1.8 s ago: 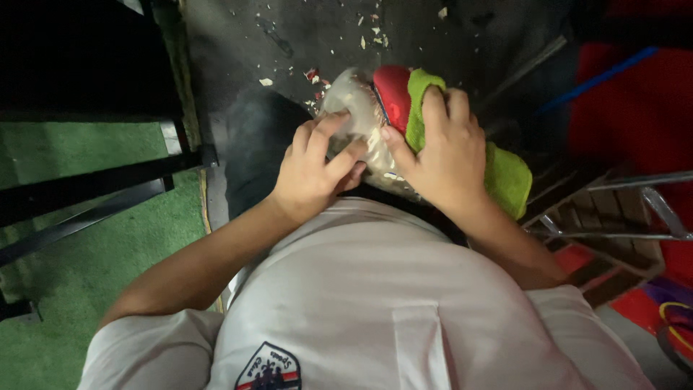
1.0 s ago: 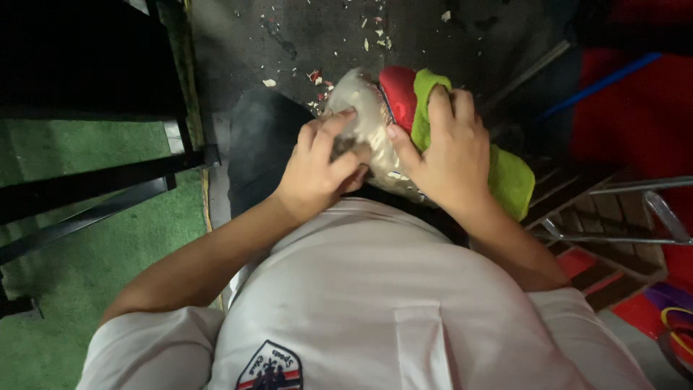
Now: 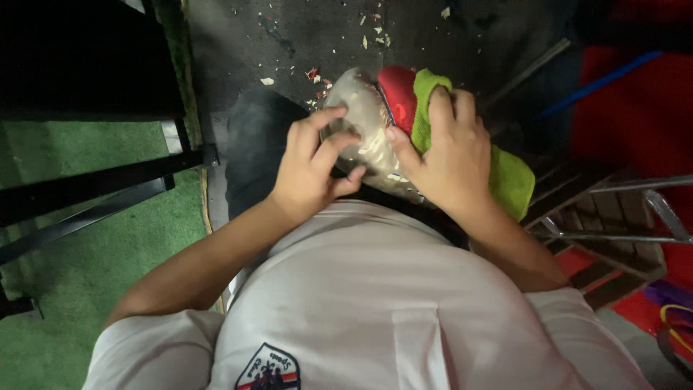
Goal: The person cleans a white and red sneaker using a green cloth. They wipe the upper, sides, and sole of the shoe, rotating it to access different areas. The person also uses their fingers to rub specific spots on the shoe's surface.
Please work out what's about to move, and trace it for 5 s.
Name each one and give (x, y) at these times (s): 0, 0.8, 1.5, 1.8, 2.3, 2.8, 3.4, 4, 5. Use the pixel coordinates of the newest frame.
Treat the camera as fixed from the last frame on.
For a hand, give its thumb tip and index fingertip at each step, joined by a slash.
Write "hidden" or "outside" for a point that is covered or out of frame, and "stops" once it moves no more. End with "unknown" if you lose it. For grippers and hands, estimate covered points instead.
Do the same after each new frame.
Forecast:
left hand: (364, 164)/(356, 139) (364, 150)/(350, 155) (364, 158)/(357, 154) (362, 158)/(357, 155) (365, 173)/(356, 162) (367, 150)/(366, 156) (369, 173)/(347, 158) (374, 168)/(352, 147) (355, 145)/(350, 147)

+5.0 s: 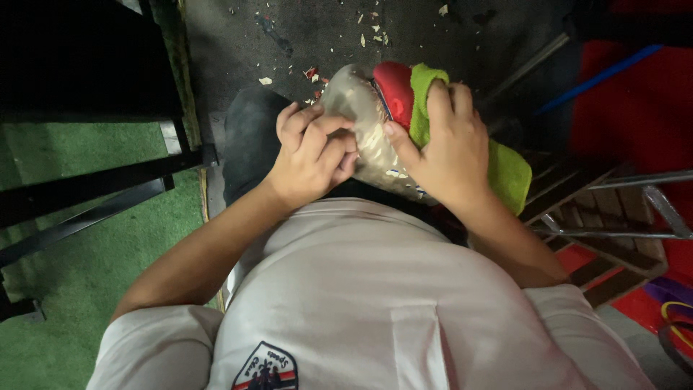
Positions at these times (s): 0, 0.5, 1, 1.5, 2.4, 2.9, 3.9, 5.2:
white and red sneaker: (378, 128) (379, 128) (394, 128) (403, 125) (386, 129) stops
green cloth: (497, 163) (499, 163) (510, 160) (462, 75) (507, 170) (498, 168) stops
left hand: (351, 144)/(347, 146) (363, 182)/(357, 168) (352, 174)/(371, 141) (300, 67)/(281, 46) (381, 151)/(405, 72) (388, 149)/(383, 72) (375, 155)/(379, 83) (386, 170)/(384, 136)
right hand: (388, 127)/(432, 90) (391, 126)/(435, 87) (414, 101)/(453, 67) (437, 84)/(458, 71) (401, 127)/(448, 86) (390, 129)/(434, 90) (394, 126)/(437, 86) (396, 123)/(438, 81)

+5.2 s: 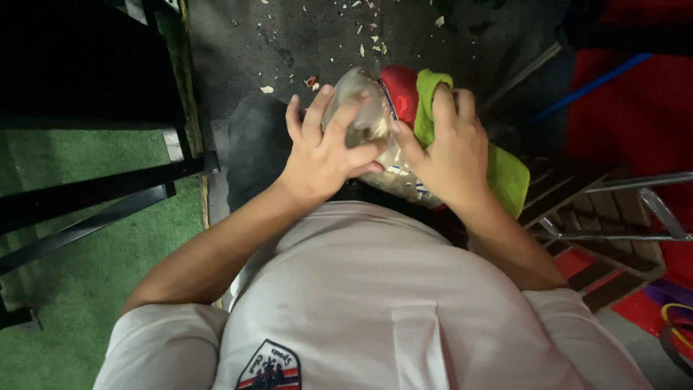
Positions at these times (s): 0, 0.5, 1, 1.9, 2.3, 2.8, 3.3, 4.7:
left hand: (387, 173)/(384, 140) (388, 173)/(384, 141) (384, 171)/(378, 140) (380, 170)/(389, 151) (379, 163)/(379, 128) (378, 162)/(369, 133) (383, 134)/(369, 129) (377, 165)/(377, 127)

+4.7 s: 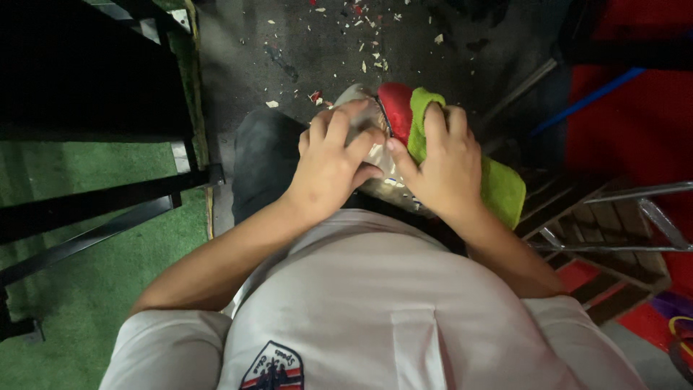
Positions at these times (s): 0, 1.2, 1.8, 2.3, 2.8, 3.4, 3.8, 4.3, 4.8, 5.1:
left hand: (377, 175)/(376, 138) (387, 160)/(379, 139) (374, 168)/(361, 149) (371, 162)/(364, 150) (369, 168)/(367, 154) (369, 167)/(372, 151) (369, 160)/(372, 151) (370, 151)/(382, 131) (364, 143)/(371, 138) (356, 154)/(364, 139)
right hand: (390, 145)/(430, 105) (394, 144)/(430, 106) (397, 145)/(432, 107) (397, 143)/(434, 105) (398, 142)/(436, 103) (391, 145)/(432, 104) (388, 149)/(430, 106) (383, 152)/(423, 109) (376, 158)/(413, 110) (376, 155)/(413, 108)

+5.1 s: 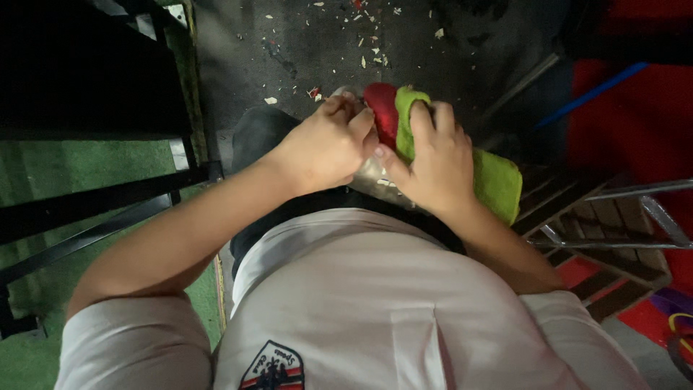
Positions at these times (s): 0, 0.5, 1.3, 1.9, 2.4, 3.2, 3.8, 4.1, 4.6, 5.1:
left hand: (356, 151)/(365, 136) (358, 151)/(365, 137) (358, 153)/(364, 138) (358, 152)/(360, 145) (355, 151)/(360, 142) (357, 163)/(359, 146) (356, 166)/(363, 145) (355, 169)/(362, 146) (357, 160)/(360, 142) (351, 162)/(356, 143)

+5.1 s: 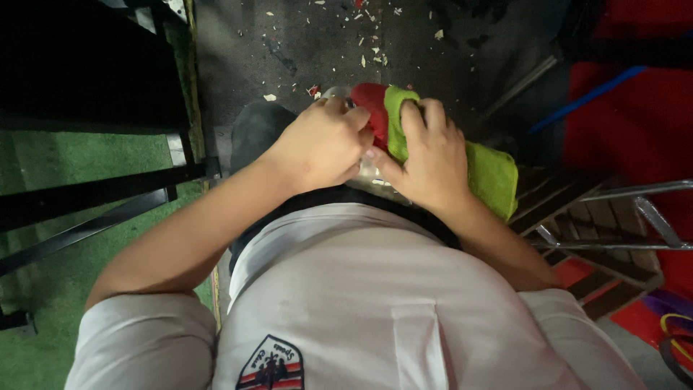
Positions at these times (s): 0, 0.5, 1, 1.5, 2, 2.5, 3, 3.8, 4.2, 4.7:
left hand: (352, 160)/(357, 140) (354, 161)/(354, 143) (359, 171)/(361, 146) (358, 142)/(358, 139) (367, 153)/(361, 144) (369, 156)/(365, 140) (369, 166)/(371, 127) (367, 130)/(357, 131) (373, 158)/(365, 143) (371, 148)/(359, 142)
right hand: (368, 154)/(403, 105) (369, 156)/(405, 106) (372, 156)/(406, 108) (371, 150)/(405, 103) (376, 148)/(412, 103) (376, 148)/(413, 102) (369, 170)/(412, 112) (363, 178)/(405, 118) (367, 173)/(407, 115) (367, 173)/(406, 115)

